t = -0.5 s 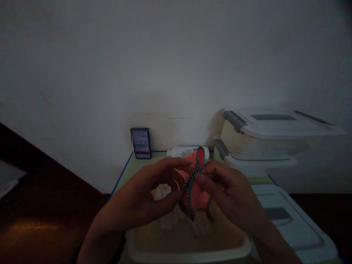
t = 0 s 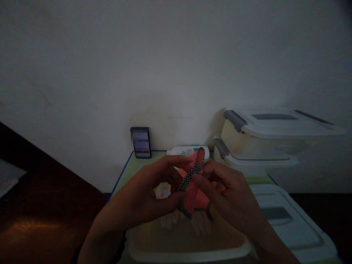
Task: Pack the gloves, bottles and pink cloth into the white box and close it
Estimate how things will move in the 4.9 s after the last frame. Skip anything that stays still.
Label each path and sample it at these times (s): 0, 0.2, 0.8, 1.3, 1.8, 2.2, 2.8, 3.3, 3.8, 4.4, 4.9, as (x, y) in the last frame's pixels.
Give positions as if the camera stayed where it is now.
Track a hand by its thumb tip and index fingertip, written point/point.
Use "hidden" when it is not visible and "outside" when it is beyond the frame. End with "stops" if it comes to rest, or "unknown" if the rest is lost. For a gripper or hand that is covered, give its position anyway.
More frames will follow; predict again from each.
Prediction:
pink cloth with checkered trim: (194, 185) (194, 185) (194, 199) (188, 195) (187, 195) (187, 196) (203, 194) (209, 179) (186, 179) (189, 171) (188, 172)
left hand: (185, 196)/(194, 163) (184, 193)/(195, 163) (182, 202)/(191, 169) (172, 175)/(174, 167) (179, 181)/(178, 172) (176, 176)/(176, 172) (189, 210)/(195, 189) (184, 194)/(187, 194) (172, 161)/(175, 160) (171, 163)/(166, 143) (170, 161)/(169, 150)
right hand: (193, 177)/(196, 185) (197, 177)/(198, 185) (204, 178)/(203, 174) (215, 174)/(213, 176) (215, 172)/(212, 168) (216, 171)/(212, 170) (229, 164)/(221, 164) (241, 143)/(226, 139) (218, 154)/(209, 134) (207, 174)/(210, 147) (207, 165)/(202, 153)

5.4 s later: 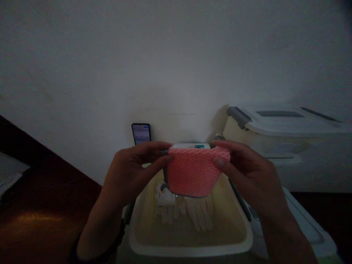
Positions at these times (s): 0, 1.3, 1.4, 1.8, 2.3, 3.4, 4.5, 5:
pink cloth with checkered trim: (194, 171) (194, 177) (191, 183) (182, 192) (185, 188) (185, 181) (189, 209) (190, 210)
left hand: (171, 157)/(171, 147) (174, 177)/(175, 170) (181, 189)/(182, 176) (169, 171)/(171, 171) (165, 183)/(170, 173) (164, 176)/(157, 173) (185, 191)/(186, 189) (188, 194)/(190, 191)
right hand: (213, 160)/(213, 145) (206, 166)/(203, 166) (199, 175)/(197, 172) (194, 195)/(195, 186) (201, 184)/(206, 169) (211, 175)/(219, 178) (190, 200)/(192, 193) (197, 199)/(196, 194)

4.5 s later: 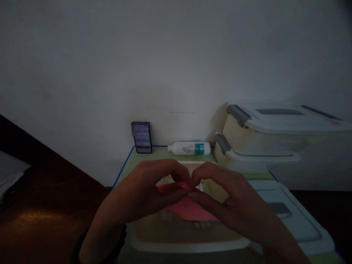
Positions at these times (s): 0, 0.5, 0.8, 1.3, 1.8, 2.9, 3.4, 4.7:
pink cloth with checkered trim: (189, 205) (189, 206) (194, 197) (195, 201) (209, 189) (191, 181) (198, 168) (190, 159)
left hand: (184, 188)/(186, 186) (187, 191)/(189, 188) (184, 184)/(187, 184) (183, 190)/(188, 189) (174, 183)/(179, 182) (165, 159)/(167, 161) (179, 172)/(168, 125) (175, 164)/(178, 151)
right hand: (190, 197)/(191, 190) (196, 196)/(195, 191) (203, 187)/(204, 184) (201, 183)/(202, 184) (234, 167)/(234, 167) (205, 182)/(204, 170) (213, 157)/(206, 150) (207, 166)/(198, 154)

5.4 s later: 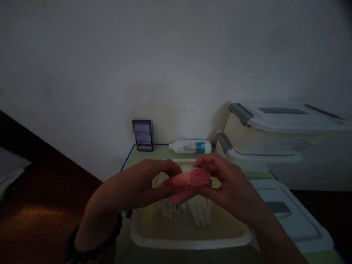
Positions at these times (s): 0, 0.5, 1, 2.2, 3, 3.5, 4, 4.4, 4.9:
left hand: (179, 187)/(184, 181) (179, 190)/(189, 178) (175, 178)/(175, 172) (177, 183)/(171, 176) (176, 181)/(173, 179) (184, 190)/(187, 177) (177, 173)/(181, 172) (184, 194)/(187, 178) (169, 182)/(169, 178)
right hand: (190, 186)/(194, 169) (193, 183)/(198, 164) (197, 181)/(205, 169) (199, 179)/(209, 177) (199, 182)/(207, 180) (193, 189)/(199, 185) (189, 193)/(194, 171) (192, 193)/(190, 183) (200, 192)/(198, 182)

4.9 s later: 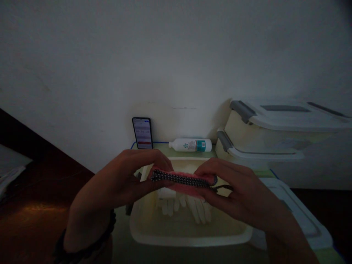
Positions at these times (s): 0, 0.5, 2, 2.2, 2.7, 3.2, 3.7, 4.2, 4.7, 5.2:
pink cloth with checkered trim: (184, 181) (187, 183) (189, 215) (189, 217) (191, 196) (189, 201) (188, 205) (189, 207) (192, 207) (195, 207)
left hand: (169, 180)/(169, 176) (164, 166)/(174, 165) (171, 207)/(179, 215) (171, 207)/(177, 216) (167, 194)/(173, 186) (168, 198)/(171, 200) (171, 198)/(173, 200) (169, 198)/(172, 192) (173, 198)/(172, 191) (173, 197)/(176, 193)
right hand: (200, 190)/(198, 180) (206, 182)/(202, 168) (202, 205)/(193, 206) (201, 209)/(193, 211) (202, 206)/(200, 201) (207, 199)/(202, 199) (201, 204)/(198, 201) (203, 205)/(204, 206) (205, 210)/(205, 210) (202, 197)/(207, 205)

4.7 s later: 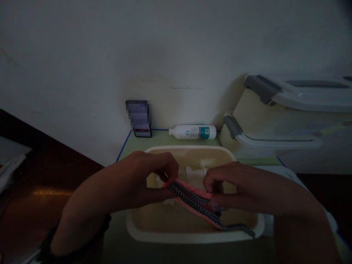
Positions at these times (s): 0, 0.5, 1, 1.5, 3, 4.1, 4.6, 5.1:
pink cloth with checkered trim: (195, 200) (199, 200) (193, 200) (190, 198) (195, 207) stops
clear pump bottle: (183, 174) (183, 174) (183, 174) (183, 174) (183, 174) (175, 177) (174, 178) (168, 174)
left hand: (174, 191)/(173, 184) (174, 190)/(177, 186) (171, 191)/(173, 186) (170, 189)/(171, 184) (172, 197)/(180, 202) (171, 180)/(179, 172) (162, 176)/(174, 168) (157, 173)/(169, 164)
right hand: (210, 204)/(211, 203) (208, 190)/(213, 198) (208, 191)/(208, 195) (209, 224)/(207, 206) (212, 198)/(205, 204) (207, 182)/(201, 183) (201, 183)/(200, 186) (195, 177)/(194, 180)

